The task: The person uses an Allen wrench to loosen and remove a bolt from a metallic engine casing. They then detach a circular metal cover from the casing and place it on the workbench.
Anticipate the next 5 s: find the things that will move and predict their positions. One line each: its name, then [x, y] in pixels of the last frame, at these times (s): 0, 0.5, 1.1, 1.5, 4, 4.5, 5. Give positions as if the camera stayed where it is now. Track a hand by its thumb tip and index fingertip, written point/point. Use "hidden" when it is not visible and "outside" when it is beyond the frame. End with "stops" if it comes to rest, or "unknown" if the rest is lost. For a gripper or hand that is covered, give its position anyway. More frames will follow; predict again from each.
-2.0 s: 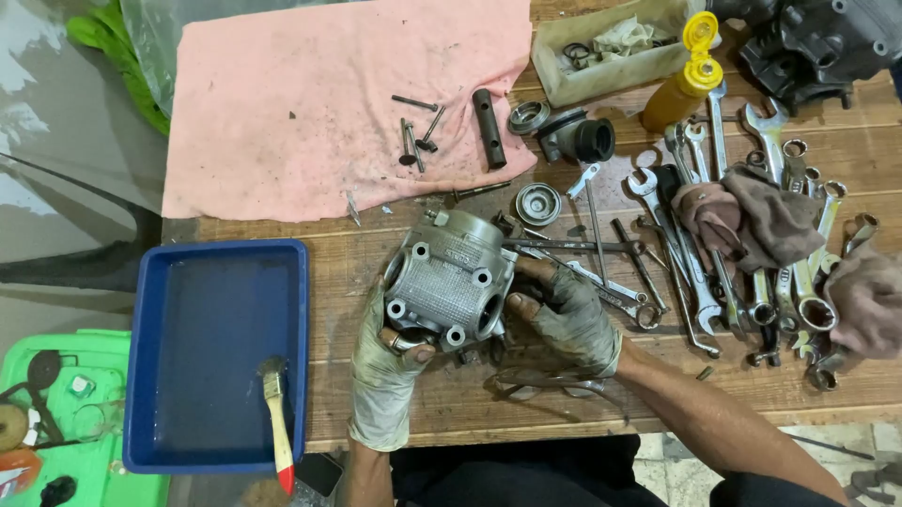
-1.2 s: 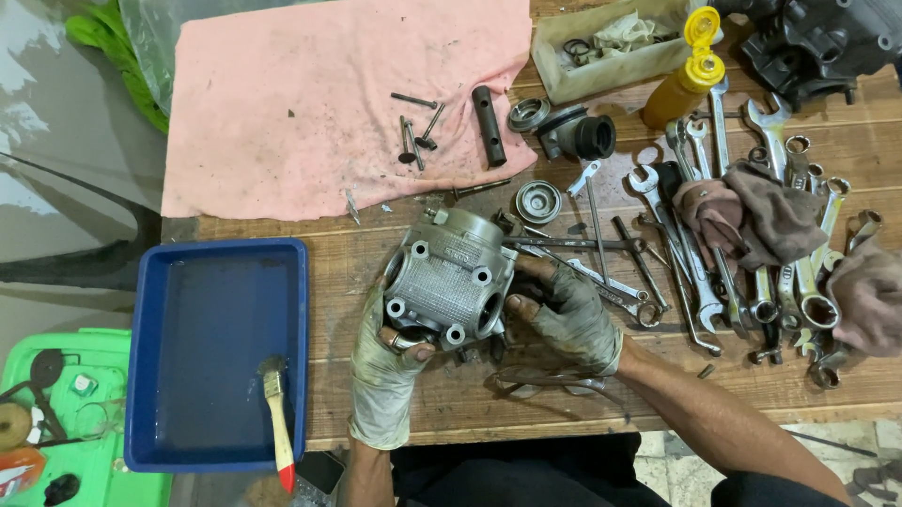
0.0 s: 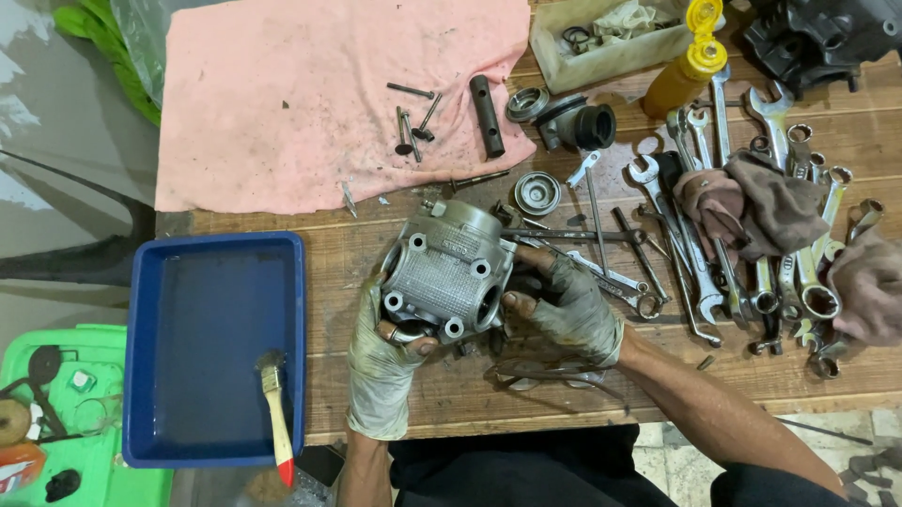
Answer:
left hand: [440, 337]/[384, 274] [443, 333]/[384, 274] [445, 326]/[383, 270] [449, 320]/[383, 267] unknown
right hand: [491, 298]/[492, 252] [487, 302]/[491, 258] [494, 296]/[496, 253] [495, 297]/[494, 252] [487, 304]/[490, 257] [482, 303]/[490, 255] [511, 301]/[501, 250]

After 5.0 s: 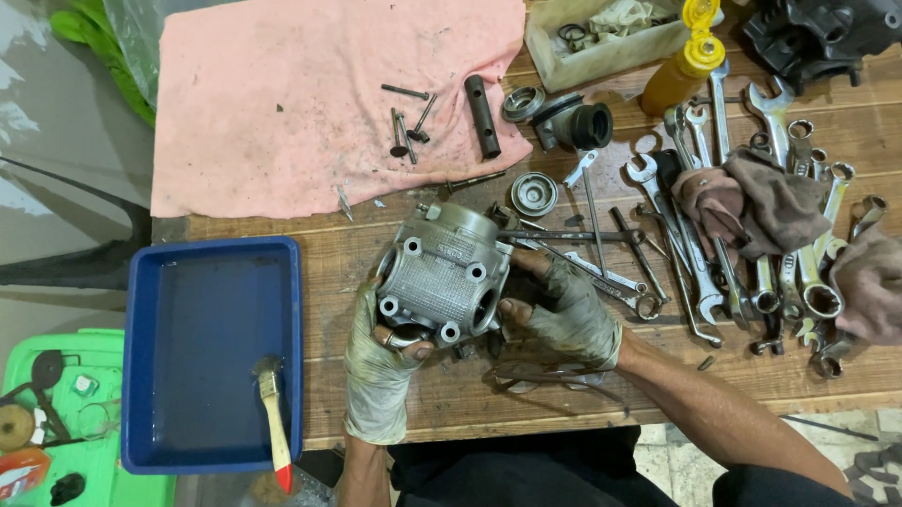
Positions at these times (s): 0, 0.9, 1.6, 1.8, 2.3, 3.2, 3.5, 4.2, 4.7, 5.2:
right hand: [507, 305]/[496, 253] [486, 309]/[484, 259] [508, 304]/[498, 252] [508, 305]/[496, 251] [485, 307]/[484, 260] [484, 309]/[482, 258] [485, 310]/[482, 260] [486, 306]/[486, 258] [509, 303]/[500, 250] [492, 304]/[492, 254]

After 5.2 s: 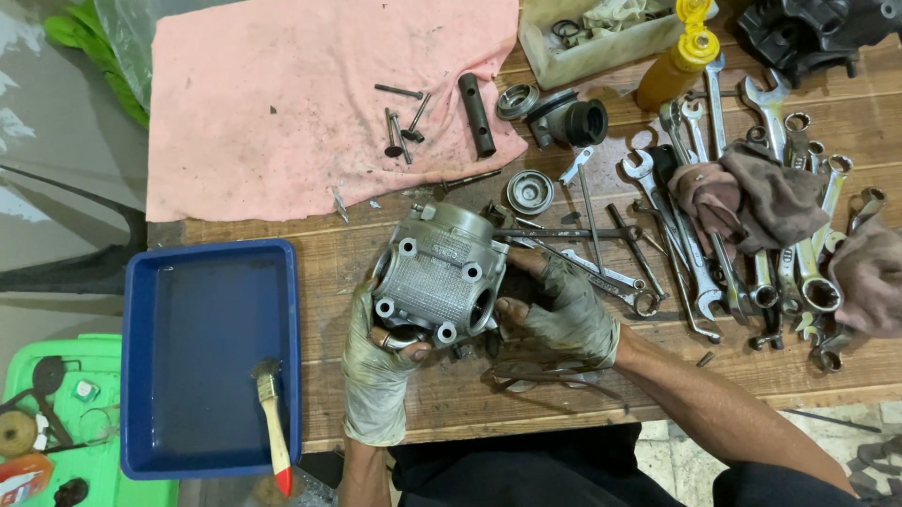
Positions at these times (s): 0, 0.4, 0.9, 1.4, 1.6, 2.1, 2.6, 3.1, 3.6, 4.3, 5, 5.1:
long silver Allen wrench: [591, 220] [591, 220] [591, 220] [591, 220] [591, 220] [591, 220] [592, 215] [594, 216] [596, 216] [649, 183] [647, 194] [644, 196]
left hand: [431, 341]/[377, 281] [428, 343]/[373, 284] [428, 342]/[369, 282] [426, 339]/[365, 281] [426, 339]/[363, 280] [425, 338]/[360, 281] [425, 340]/[357, 282] [425, 339]/[354, 282] [426, 338]/[351, 282] [494, 328]/[392, 286] [460, 321]/[388, 260] [452, 323]/[386, 251]
right hand: [488, 305]/[487, 254] [481, 308]/[480, 259] [480, 310]/[477, 261] [487, 307]/[479, 256] [479, 308]/[474, 258] [500, 301]/[489, 257] [578, 225]/[588, 206] [585, 233]/[599, 215] [597, 230]/[601, 204] [639, 200]/[641, 190] [637, 205]/[631, 191] [636, 207]/[625, 191]

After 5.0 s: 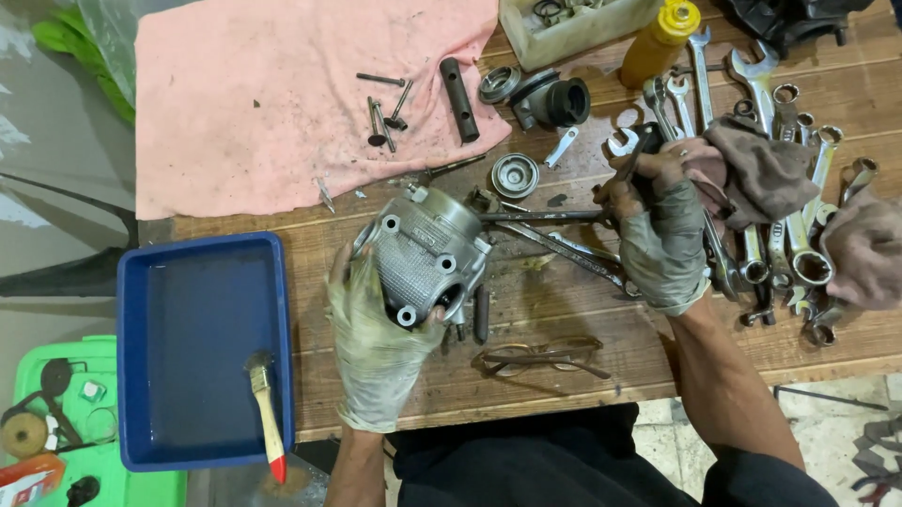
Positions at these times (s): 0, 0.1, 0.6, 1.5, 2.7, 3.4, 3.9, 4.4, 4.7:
long silver Allen wrench: [627, 170] [623, 172] [564, 201] [555, 216] [538, 253] stops
left hand: [446, 307]/[370, 247] [438, 309]/[368, 240] [420, 309]/[359, 223] [409, 315]/[333, 227] [412, 321]/[338, 233] [411, 318]/[340, 233] [411, 317]/[345, 232] [410, 314]/[346, 232] [402, 315]/[349, 238]
right hand: [620, 184]/[613, 169] [618, 185]/[606, 170] [575, 204]/[561, 185] [579, 211]/[561, 203] [571, 238]/[550, 221] [578, 247]/[557, 247] [581, 245]/[556, 246] [575, 249]/[560, 256] [572, 250]/[563, 245]

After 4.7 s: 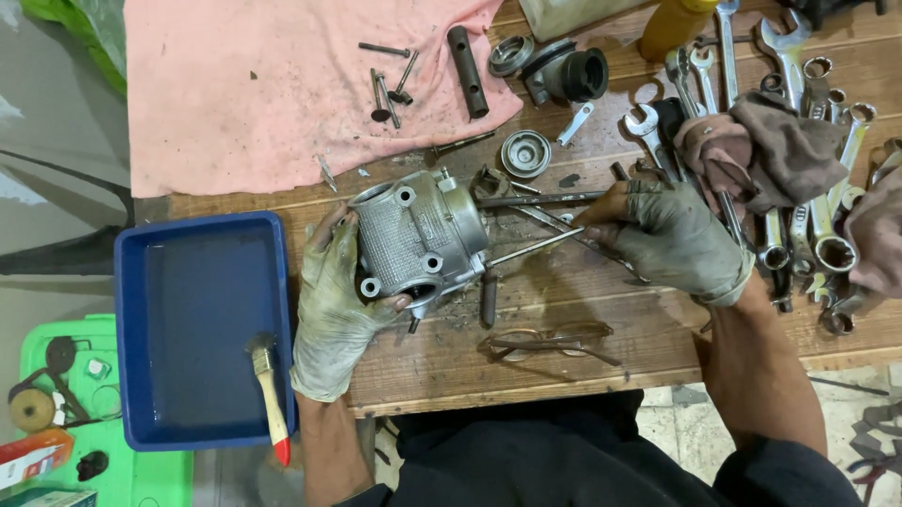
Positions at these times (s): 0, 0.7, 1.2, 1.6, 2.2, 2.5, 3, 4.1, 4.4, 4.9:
left hand: [408, 298]/[353, 217] [409, 297]/[352, 217] [409, 301]/[353, 221] [458, 312]/[377, 249] [490, 252]/[501, 215] [498, 255]/[496, 235] [501, 257]/[494, 245] [494, 253]/[497, 239] [497, 255]/[490, 223] [498, 258]/[500, 240]
right hand: [586, 232]/[577, 227] [606, 232]/[579, 219] [622, 233]/[585, 222] [605, 225]/[589, 222] [604, 224]/[594, 230] [626, 213]/[605, 211] [613, 219]/[591, 207] [637, 226]/[641, 220] [630, 225]/[637, 214] [630, 219]/[625, 207]

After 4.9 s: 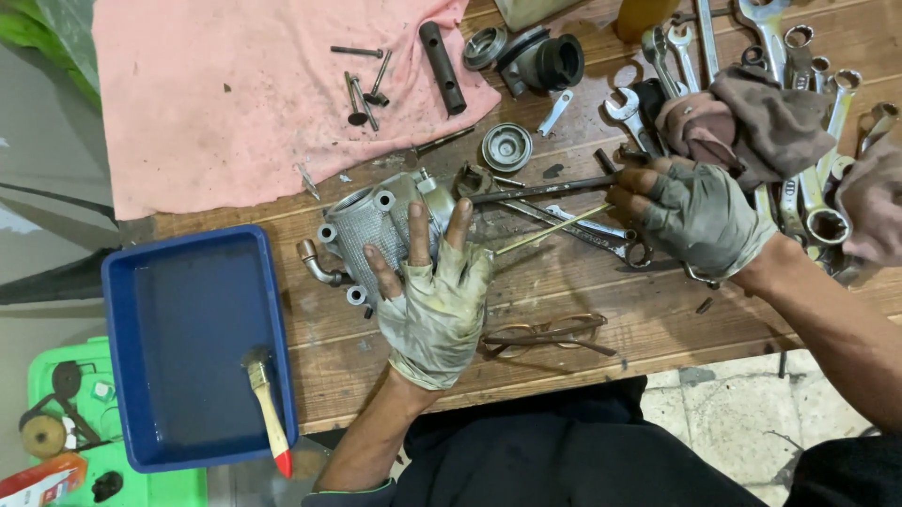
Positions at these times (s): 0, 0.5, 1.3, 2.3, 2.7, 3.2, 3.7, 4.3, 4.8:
left hand: [482, 255]/[484, 237] [481, 256]/[480, 256] [485, 250]/[480, 240] [480, 248]/[472, 226] [482, 256]/[472, 217] [483, 252]/[471, 218] [496, 277]/[479, 251] [505, 306]/[510, 273] [506, 257]/[527, 255]
right hand: [613, 206]/[608, 194] [603, 192]/[614, 219] [611, 205]/[613, 203] [633, 217]/[622, 220] [637, 213]/[620, 214] [616, 206]/[610, 213] [610, 202]/[604, 182] [626, 213]/[617, 187] [608, 224]/[605, 210]

